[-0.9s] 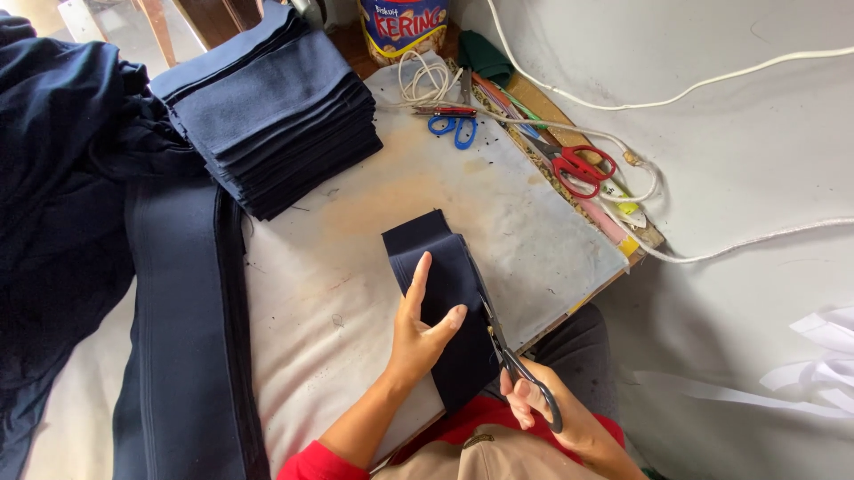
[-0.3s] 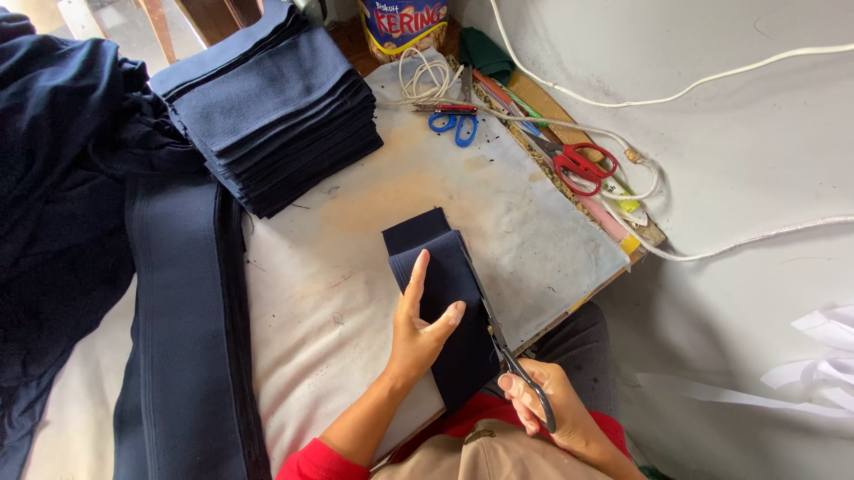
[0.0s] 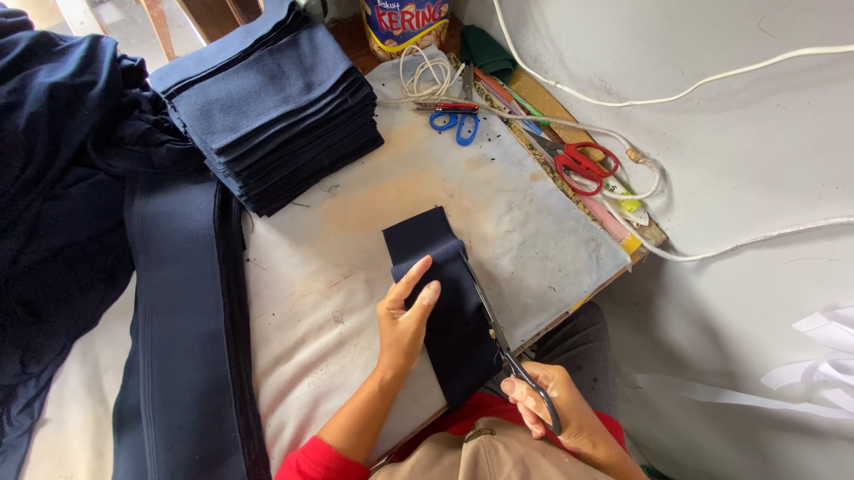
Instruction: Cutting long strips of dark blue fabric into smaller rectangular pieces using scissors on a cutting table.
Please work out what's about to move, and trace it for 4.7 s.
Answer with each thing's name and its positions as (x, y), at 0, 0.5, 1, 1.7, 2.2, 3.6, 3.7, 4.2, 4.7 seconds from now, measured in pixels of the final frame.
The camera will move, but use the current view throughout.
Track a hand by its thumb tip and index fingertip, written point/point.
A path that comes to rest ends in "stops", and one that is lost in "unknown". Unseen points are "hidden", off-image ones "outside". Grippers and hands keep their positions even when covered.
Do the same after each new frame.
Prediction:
black tailor's scissors: (499, 343) (502, 338) (500, 340) (505, 338) (501, 340) (511, 342) (511, 340) (511, 339) (516, 331)
dark blue fabric strip: (448, 300) (458, 304) (458, 307) (463, 306) (460, 306) (468, 310) (467, 309) (471, 308) (478, 312)
left hand: (434, 288)/(429, 262) (450, 305)/(431, 254) (445, 294)/(429, 258) (455, 311)/(433, 254) (450, 307)/(429, 249) (463, 319)/(441, 256) (462, 319)/(440, 256) (463, 320)/(443, 257) (471, 331)/(457, 264)
right hand: (505, 384)/(520, 403) (506, 375)/(513, 398) (503, 379)/(524, 401) (504, 375)/(522, 398) (504, 385)/(508, 399) (514, 378)/(511, 395) (507, 376)/(517, 396) (508, 377)/(512, 393) (514, 366)/(523, 391)

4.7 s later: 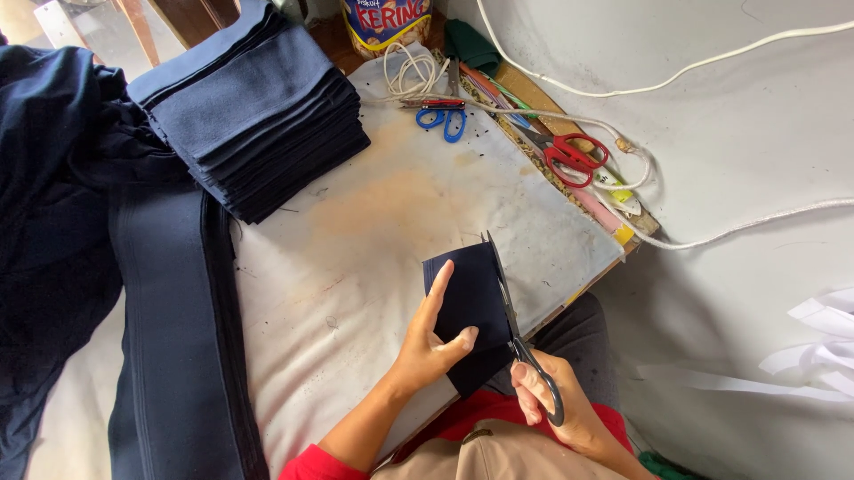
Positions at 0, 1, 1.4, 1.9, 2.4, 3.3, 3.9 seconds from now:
black tailor's scissors: (512, 329) (514, 318) (507, 176) (498, 148) stops
dark blue fabric strip: (472, 312) (478, 315) (455, 318) (448, 308) (410, 294) (411, 293) (439, 326)
thin dark blue fabric offcut: hidden hidden (505, 277) (505, 311) (562, 346) (556, 350) (581, 345)
left hand: (466, 332)/(450, 264) (470, 339)/(458, 270) (432, 302)/(418, 252) (403, 284)/(389, 245) (323, 260)/(327, 225) (324, 257)/(332, 227) (363, 268)/(364, 230)
right hand: (511, 365)/(521, 389) (510, 352)/(521, 381) (507, 224)/(522, 223) (521, 301)/(520, 305) (594, 353)/(591, 346) (549, 364)/(554, 355) (511, 375)/(548, 378)

